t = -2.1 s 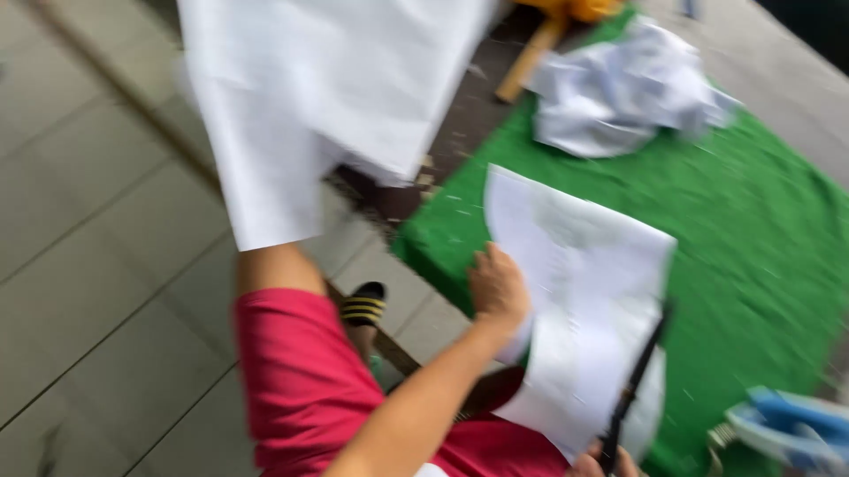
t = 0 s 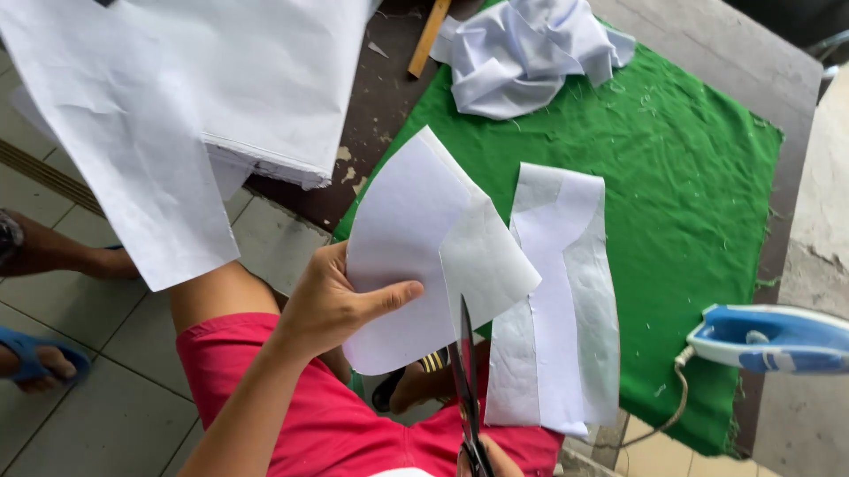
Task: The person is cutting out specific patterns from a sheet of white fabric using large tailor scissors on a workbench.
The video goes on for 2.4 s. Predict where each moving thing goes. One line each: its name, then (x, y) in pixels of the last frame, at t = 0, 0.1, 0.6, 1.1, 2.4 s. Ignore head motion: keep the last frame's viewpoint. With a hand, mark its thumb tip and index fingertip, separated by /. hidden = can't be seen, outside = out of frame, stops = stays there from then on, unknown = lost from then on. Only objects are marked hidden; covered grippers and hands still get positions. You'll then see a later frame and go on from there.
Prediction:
white fabric pattern piece with backing: (424, 245) (435, 248) (446, 262) (449, 263) (445, 269)
left hand: (417, 293)/(412, 272) (423, 293)/(419, 273) (438, 302)/(431, 283) (441, 304)/(434, 285) (428, 326)/(428, 304)
right hand: (466, 443)/(458, 446) (457, 459)/(467, 467) outside/(471, 474) outside outside

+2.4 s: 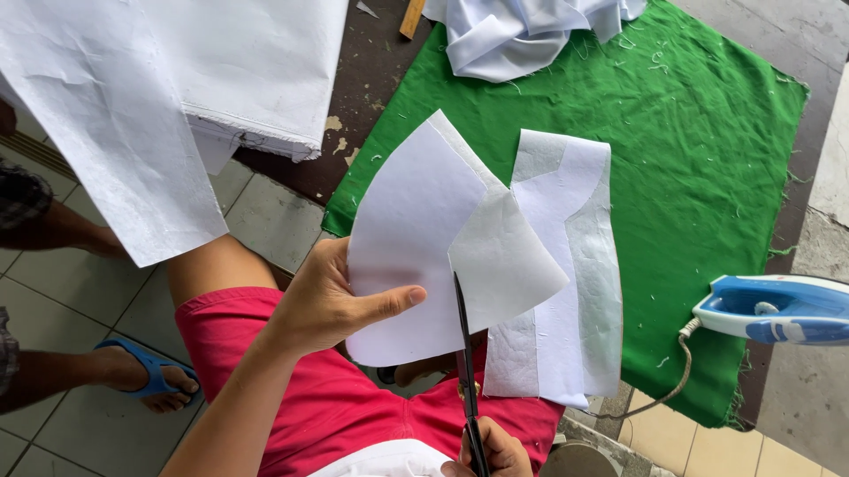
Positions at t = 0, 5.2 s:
white fabric pattern piece with backing: (435, 238) (435, 296)
left hand: (418, 297)/(419, 274) (456, 318)/(448, 321)

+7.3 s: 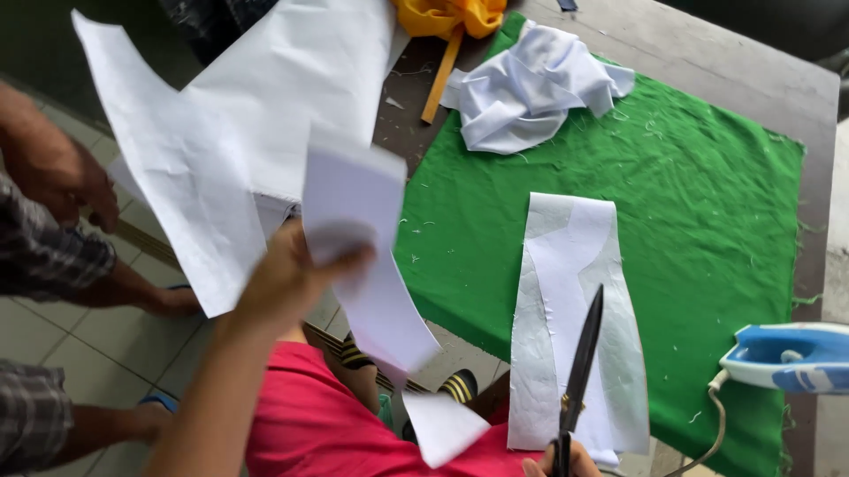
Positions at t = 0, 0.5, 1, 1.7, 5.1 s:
large black tailor scissors: (570, 404) (535, 391) (499, 378) (485, 373) (633, 459)
white fabric pattern piece with backing: (358, 245) (378, 245) (367, 287) (389, 298) (319, 174)
left hand: (367, 256)/(364, 242) (362, 215)/(369, 228) (356, 255)/(346, 224) (372, 273)/(356, 244) (532, 346)/(524, 347)

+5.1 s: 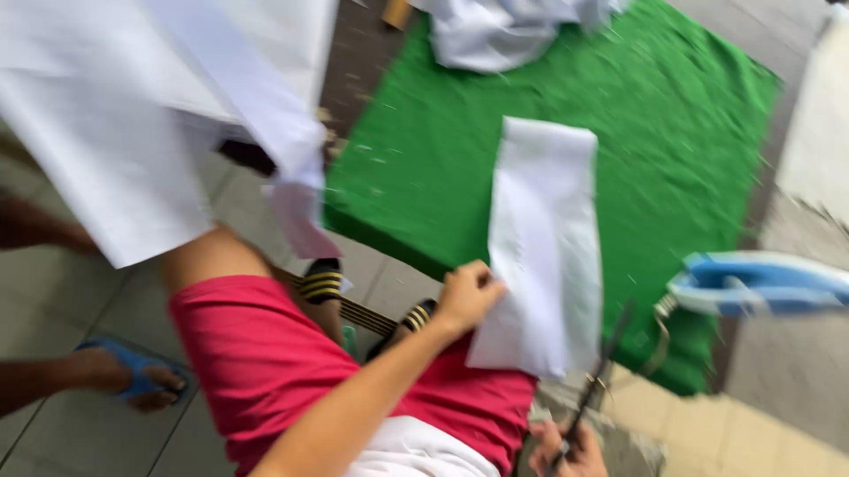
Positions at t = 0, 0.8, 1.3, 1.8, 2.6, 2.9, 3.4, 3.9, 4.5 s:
large black tailor scissors: (590, 388) (556, 359) (585, 319) (612, 281) (530, 373) (498, 409) (489, 387) (481, 381) (480, 358)
white fabric pattern piece with backing: (541, 245) (495, 222) (515, 195) (502, 221) (491, 226) (485, 231) (480, 230) (486, 234) (492, 230)
left hand: (502, 287)/(493, 287) (445, 242)/(433, 243) (475, 217)/(459, 211) (463, 241)/(438, 237) (473, 318)/(464, 305) (468, 322)/(458, 304) (463, 322)/(451, 302) (463, 330)/(454, 311) (464, 342)/(455, 323)
right hand: (547, 422)/(539, 427) (524, 390)/(529, 392) unknown

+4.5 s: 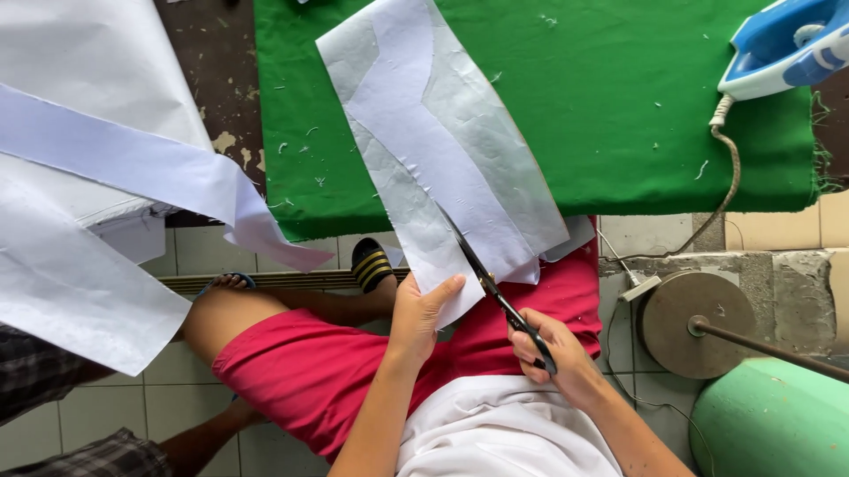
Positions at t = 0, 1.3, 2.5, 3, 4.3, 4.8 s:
large black tailor scissors: (488, 284) (473, 241) (428, 187) (411, 167) (627, 302) (605, 328)
white fabric pattern piece with backing: (431, 152) (460, 170) (436, 143) (442, 145) (449, 144) (459, 169)
left hand: (461, 278)/(453, 260) (465, 296)/(457, 277) (463, 294)/(454, 276) (462, 293)/(453, 278) (474, 238)/(485, 225) (498, 261)/(496, 250)
right hand: (510, 338)/(518, 344) (490, 282)/(504, 289) (456, 222)/(474, 230) (431, 201)/(453, 211) (644, 379)/(634, 375) unknown

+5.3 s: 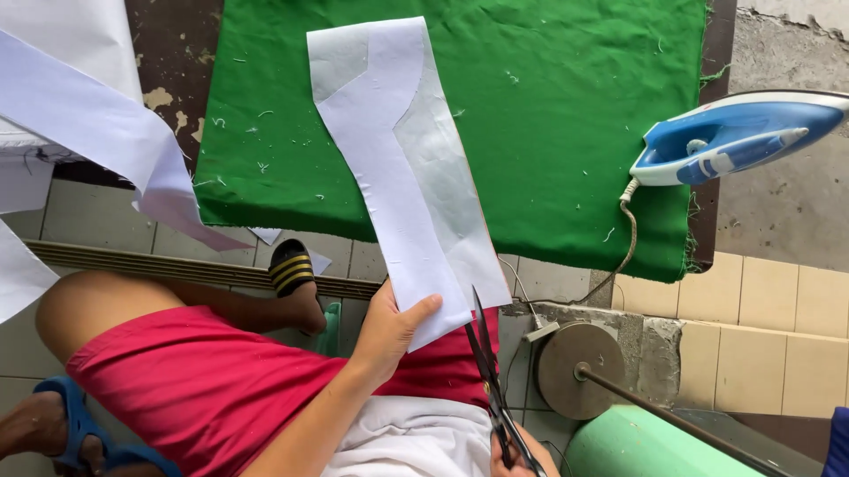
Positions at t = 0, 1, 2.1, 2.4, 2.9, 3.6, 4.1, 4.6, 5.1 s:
large black tailor scissors: (492, 387) (479, 364) (467, 348) (465, 341) (467, 346) (465, 331) (458, 330) (451, 318) (450, 318)
white fabric pattern piece with backing: (402, 179) (397, 187) (390, 191) (390, 196) (392, 199) (406, 206) (406, 209) (408, 224) (410, 217)
left hand: (439, 297)/(430, 277) (432, 303)/(424, 288) (424, 314)/(418, 295) (422, 318)/(422, 297) (416, 296)/(420, 289) (413, 280)/(407, 267) (414, 289)/(408, 269) (415, 300)/(409, 281) (382, 195)/(351, 194)
right hand: (502, 456)/(494, 450) (478, 435)/(492, 436) (461, 406)/(478, 410) (455, 396)/(471, 392) (454, 398)/(474, 400) (459, 389)/(467, 386) (449, 385)/(464, 388) (445, 376)/(459, 378) (444, 379)/(461, 380)

